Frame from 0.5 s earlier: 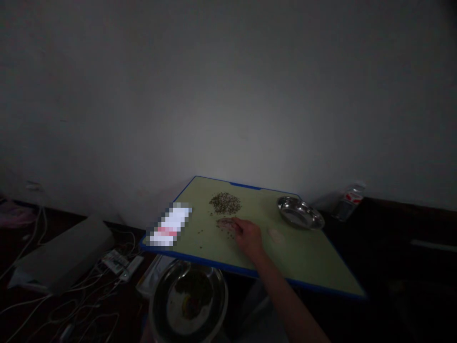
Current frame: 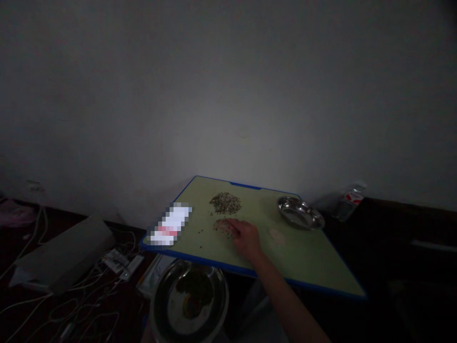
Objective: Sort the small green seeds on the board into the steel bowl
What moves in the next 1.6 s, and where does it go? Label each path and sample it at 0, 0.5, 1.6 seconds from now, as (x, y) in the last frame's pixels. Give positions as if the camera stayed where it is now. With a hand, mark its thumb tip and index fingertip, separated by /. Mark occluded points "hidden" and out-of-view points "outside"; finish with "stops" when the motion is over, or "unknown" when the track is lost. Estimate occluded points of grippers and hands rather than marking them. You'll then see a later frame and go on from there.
translucent plastic scraper: (224, 227) (248, 232) (219, 254)
right hand: (231, 228)/(223, 222) (253, 233)/(247, 225) (225, 253)/(220, 245)

